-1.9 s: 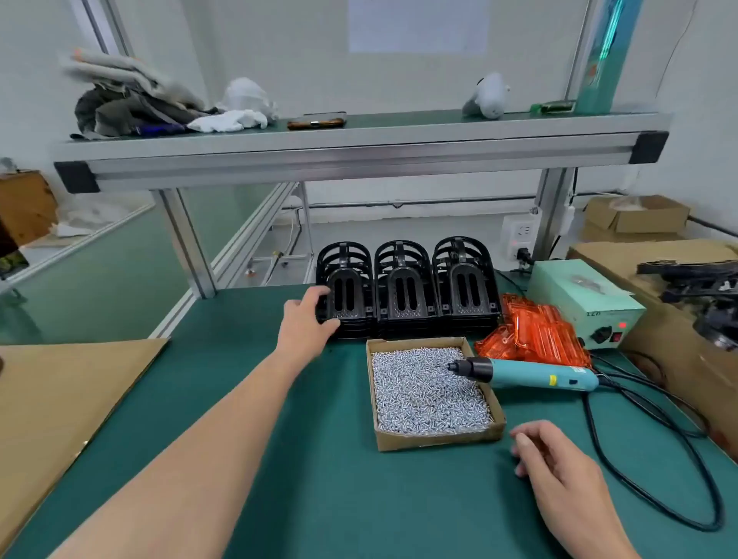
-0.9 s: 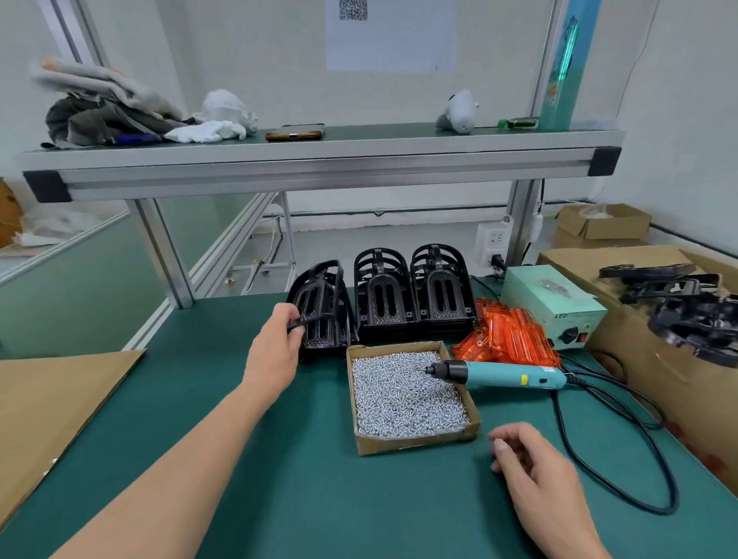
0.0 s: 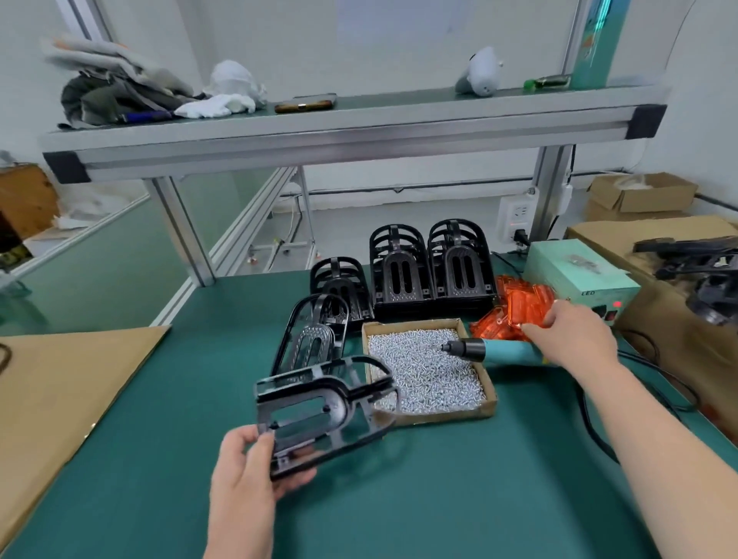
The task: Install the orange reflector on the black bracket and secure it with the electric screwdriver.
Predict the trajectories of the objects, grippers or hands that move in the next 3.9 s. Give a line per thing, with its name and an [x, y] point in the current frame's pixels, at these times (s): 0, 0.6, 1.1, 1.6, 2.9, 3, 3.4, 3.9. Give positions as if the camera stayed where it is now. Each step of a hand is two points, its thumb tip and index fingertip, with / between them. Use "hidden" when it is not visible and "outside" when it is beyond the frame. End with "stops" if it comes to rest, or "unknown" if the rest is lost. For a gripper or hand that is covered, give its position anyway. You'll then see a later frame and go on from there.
black plastic bracket: [326, 415] [371, 485] [380, 490] [393, 501] [387, 522] stops
orange reflector: hidden [543, 300] [425, 338] [401, 366] [375, 413] [373, 424] [368, 446] [366, 453]
left hand: [264, 434]/[275, 435] [300, 478]/[318, 475] [315, 492]/[319, 445] [333, 498]/[332, 468] [341, 460]/[330, 416] [342, 466]/[328, 414] [349, 471]/[342, 429] [349, 475]/[345, 433]
right hand: [527, 325]/[547, 328] [546, 312]/[554, 318] [437, 347]/[432, 356] [417, 362]/[397, 368] [379, 437]/[385, 405] [375, 446]/[378, 410] [371, 467]/[371, 419] [393, 454]/[385, 442]

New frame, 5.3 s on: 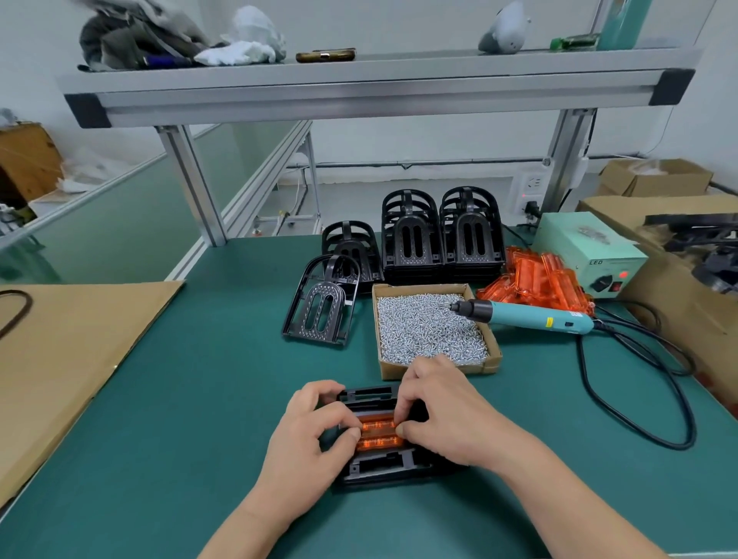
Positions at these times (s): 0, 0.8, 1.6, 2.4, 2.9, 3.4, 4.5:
black plastic bracket: [398, 449] [411, 438] stops
teal electric screwdriver: [525, 316] [525, 316] [525, 316] [525, 316] [523, 315] [529, 329] [490, 278]
small silver screw: hidden hidden hidden [405, 335] [377, 351] [372, 362] [375, 372]
left hand: [358, 432]/[360, 435] [365, 439]/[372, 421] [393, 334]/[393, 317] [404, 336]/[405, 329] [375, 361]/[384, 340] [375, 368]/[378, 340] [368, 376]/[368, 350]
right hand: [391, 424]/[396, 425] [419, 342]/[417, 338] [412, 317]/[407, 326] [403, 332]/[417, 341] [534, 307]/[530, 322] [521, 317]/[526, 316] [454, 255]/[466, 264]

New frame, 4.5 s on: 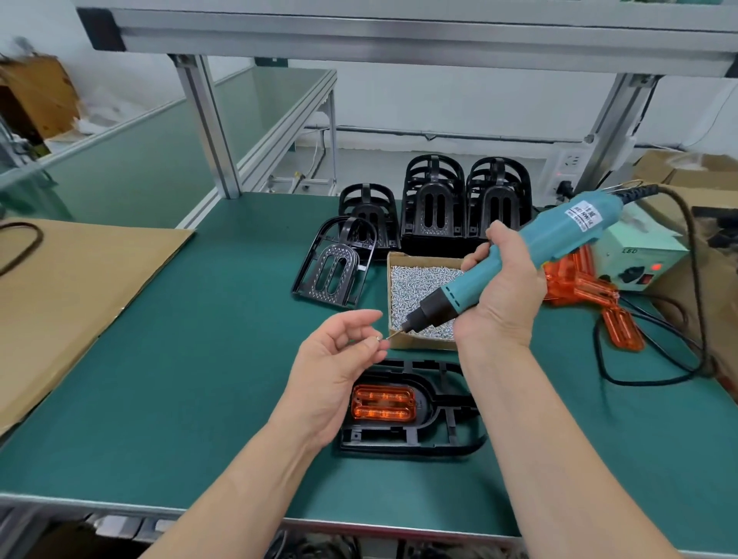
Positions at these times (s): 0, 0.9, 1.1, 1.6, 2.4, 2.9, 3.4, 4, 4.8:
black plastic bracket: [411, 409] [411, 409] [411, 409] [411, 409] [417, 415] [416, 414] [416, 414] [417, 414] [440, 403]
teal electric screwdriver: [519, 254] [520, 258] [523, 258] [533, 262] [512, 283] [510, 283] [499, 282] [491, 287] [570, 330]
small silver screw: [385, 340] [390, 335] [393, 328] [403, 352] [414, 401] [414, 402] [414, 404] hidden hidden
left hand: [377, 343]/[379, 317] [388, 341]/[390, 317] [393, 337]/[395, 321] [395, 359]/[402, 329] [402, 430]/[390, 357] [402, 430]/[390, 358] [406, 447]/[389, 356] [408, 447]/[391, 357] [433, 448]/[396, 335]
right hand: [483, 225]/[495, 236] [486, 225]/[500, 236] [492, 225]/[504, 236] [494, 235]/[507, 249] [461, 269]/[470, 273] [458, 271]/[467, 274] [449, 273]/[457, 277] [439, 279]/[449, 293] [572, 290]/[566, 300]

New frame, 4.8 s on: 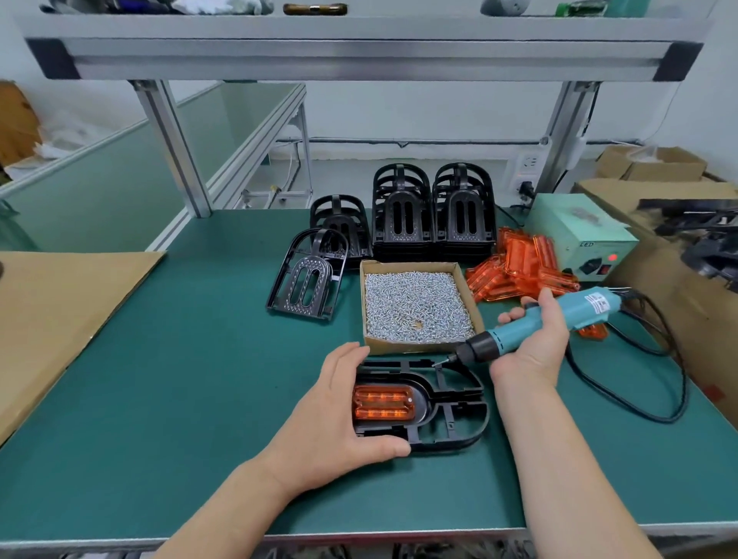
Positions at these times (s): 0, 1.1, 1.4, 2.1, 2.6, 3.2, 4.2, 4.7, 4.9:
teal electric screwdriver: [536, 324] [524, 323] [523, 320] [523, 321] [529, 315] [483, 298] [475, 301] stops
small silver screw: hidden hidden hidden [397, 312] [376, 354] [374, 381] stops
left hand: [411, 450]/[371, 343] [383, 310]/[388, 299] [392, 330]/[392, 316] [389, 311]/[396, 320] [372, 357]/[376, 347] [371, 387]/[374, 359] stops
right hand: [535, 286]/[530, 296] [521, 285]/[514, 299] [519, 283]/[512, 296] [519, 284]/[511, 298] [522, 274]/[514, 288] [468, 260]/[469, 274] [457, 266]/[457, 279] stops

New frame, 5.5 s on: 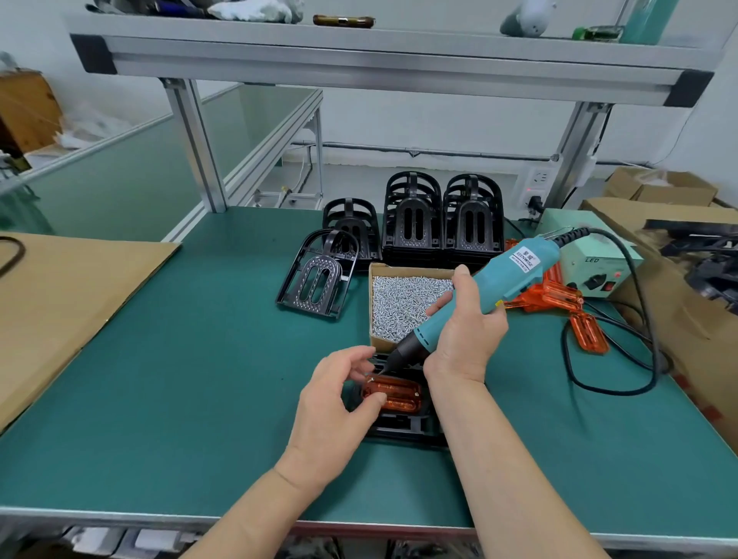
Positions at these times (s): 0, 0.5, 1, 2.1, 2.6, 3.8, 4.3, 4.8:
black plastic bracket: [411, 413] [413, 408] [410, 408] [412, 412] [412, 411] [424, 401] [422, 399] [372, 340]
orange reflector: [392, 393] [392, 393] [392, 393] [392, 393] [392, 393] [392, 393] [392, 393] [361, 360]
teal electric screwdriver: [475, 300] [450, 282] [445, 283] [412, 277] [425, 286] [537, 346] [534, 355] [536, 359]
left hand: [382, 395]/[377, 348] [396, 428]/[371, 364] [395, 430]/[368, 385] [396, 427]/[375, 372] [397, 427]/[375, 368] [394, 428]/[378, 369] [391, 439]/[388, 406] [336, 363]/[336, 361]
right hand: [456, 268]/[462, 283] [416, 260]/[426, 279] [413, 261]/[421, 281] [373, 269]/[381, 288] [384, 268]/[388, 289] [533, 314]/[547, 330] [528, 327]/[550, 316] [445, 351]/[431, 310]

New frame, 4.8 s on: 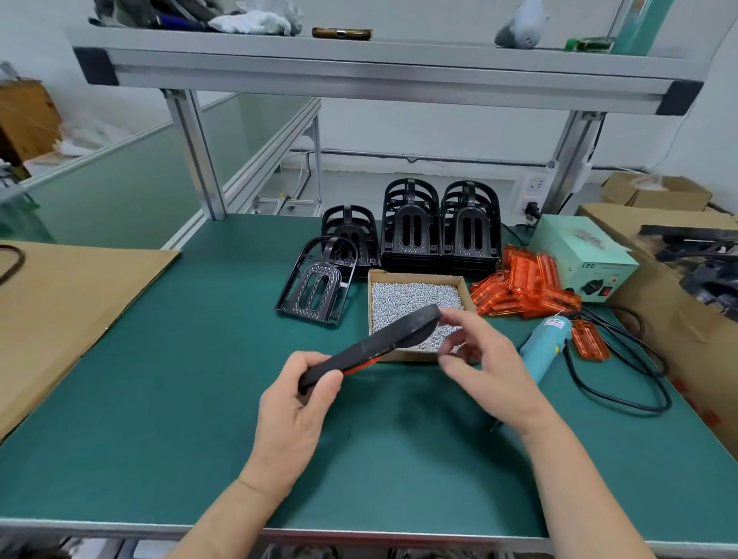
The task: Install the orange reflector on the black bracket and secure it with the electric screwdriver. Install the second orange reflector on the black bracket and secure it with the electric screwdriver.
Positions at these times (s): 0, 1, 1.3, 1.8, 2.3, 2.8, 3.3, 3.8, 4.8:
black plastic bracket: [371, 347] [300, 320] [263, 329] [209, 281] [209, 281] [217, 275] [175, 273] [150, 263] [157, 245]
orange reflector: [361, 367] [275, 317] [239, 327] [190, 277] [190, 277] [200, 267] [158, 266] [133, 259] [142, 240]
left hand: [336, 370]/[335, 368] [290, 371]/[287, 348] [268, 359]/[268, 347] [225, 321]/[209, 307] [242, 310]/[212, 289] [233, 296]/[223, 295] [195, 290]/[189, 288] [169, 278]/[158, 277] [162, 257]/[153, 260]
right hand: [444, 358]/[430, 317] [330, 331]/[336, 332] [299, 338]/[311, 323] [300, 357]/[296, 339] [303, 362]/[294, 344] [303, 364]/[289, 348] [309, 368]/[292, 353] [300, 371]/[284, 355] [261, 348]/[249, 342]

